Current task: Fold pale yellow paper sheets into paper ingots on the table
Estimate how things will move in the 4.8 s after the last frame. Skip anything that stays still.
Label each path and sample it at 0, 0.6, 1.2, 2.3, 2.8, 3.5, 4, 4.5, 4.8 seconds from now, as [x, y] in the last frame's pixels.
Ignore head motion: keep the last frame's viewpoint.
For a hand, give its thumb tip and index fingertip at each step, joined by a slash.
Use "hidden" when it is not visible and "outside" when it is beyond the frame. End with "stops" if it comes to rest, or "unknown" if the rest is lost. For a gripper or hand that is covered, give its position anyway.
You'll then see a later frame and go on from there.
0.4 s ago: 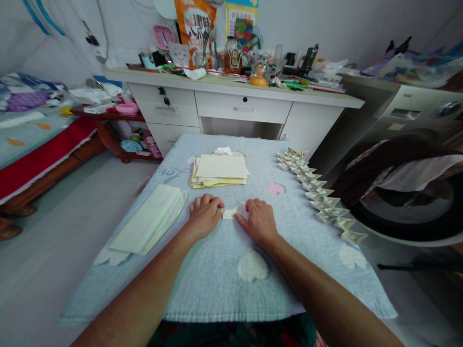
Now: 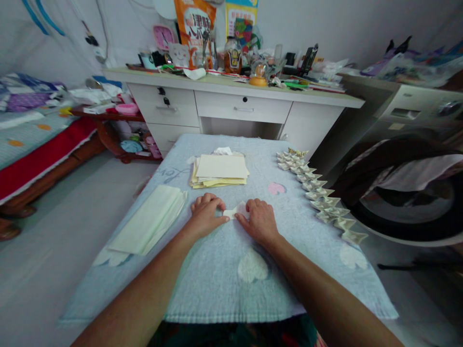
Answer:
left hand: [228, 218]/[223, 211] [227, 215]/[224, 215] [227, 215]/[224, 215] [234, 217]/[230, 217] [227, 216]/[226, 216] [230, 216]/[228, 214] [225, 215]/[227, 215] [221, 208]/[225, 207] [218, 208]/[223, 209]
right hand: [238, 213]/[247, 211] [240, 214]/[247, 212] [237, 215]/[247, 211] [255, 214]/[259, 198] [267, 213]/[268, 194] [245, 235]/[240, 221] [266, 236]/[260, 220] [247, 222]/[246, 216] [244, 220]/[241, 214]

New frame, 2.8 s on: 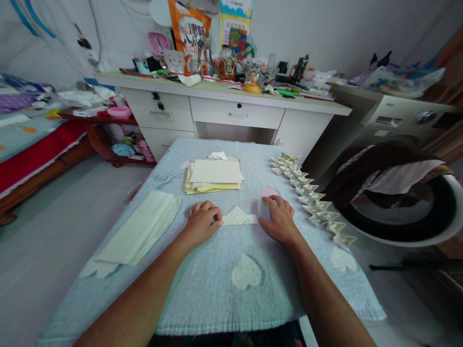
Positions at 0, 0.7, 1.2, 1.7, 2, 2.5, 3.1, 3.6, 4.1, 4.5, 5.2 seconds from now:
folded pale yellow paper sheet: [238, 217] [233, 216] [236, 218] [231, 218] [228, 218] [237, 210] [233, 214] [230, 216] [231, 220] [235, 223] [234, 230]
left hand: [221, 222]/[220, 221] [223, 221]/[222, 220] [219, 221]/[220, 221] [215, 213]/[219, 213] [212, 214]/[216, 215] [234, 228]/[234, 214] [238, 230]/[232, 208] [227, 226]/[228, 201] [227, 226]/[235, 206] [231, 230]/[236, 208] [231, 213]/[234, 213]
right hand: [260, 218]/[261, 199] [239, 241]/[234, 227] [259, 241]/[253, 225] [241, 228]/[240, 222] [238, 225]/[235, 220] [246, 207]/[244, 212] [238, 219]/[238, 214] [237, 223]/[235, 219] [237, 222]/[237, 216] [240, 222]/[236, 215] [233, 222]/[234, 220]

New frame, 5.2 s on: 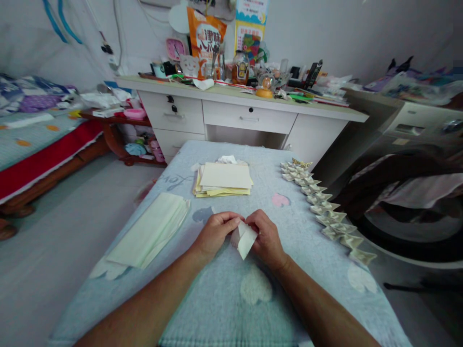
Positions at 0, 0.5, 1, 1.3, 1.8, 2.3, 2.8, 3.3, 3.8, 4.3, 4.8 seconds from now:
folded pale yellow paper sheet: [245, 238] [242, 233] [240, 232] [243, 234] [244, 232] [246, 230] [243, 222] [240, 219] stops
left hand: [242, 220]/[245, 220] [239, 216]/[240, 219] [236, 215]/[237, 219] [239, 220]/[240, 214] [243, 223]/[241, 224] [246, 230]/[244, 230] [246, 228]/[241, 215] [240, 225]/[237, 210] [242, 228]/[243, 220] stops
right hand: [244, 229]/[244, 228] [250, 228]/[246, 227] [250, 224]/[246, 223] [245, 225]/[248, 228] [248, 221]/[249, 225] [251, 217]/[252, 222] [252, 219]/[253, 212] [250, 230]/[244, 229] [251, 230]/[245, 229] [250, 230]/[243, 230] [250, 231]/[242, 230]

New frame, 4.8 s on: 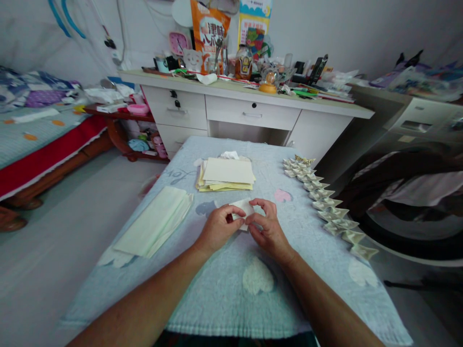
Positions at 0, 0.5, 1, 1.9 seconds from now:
right hand: [253, 224]/[244, 223] [252, 224]/[243, 224] [253, 222]/[244, 220] [250, 219]/[253, 202]

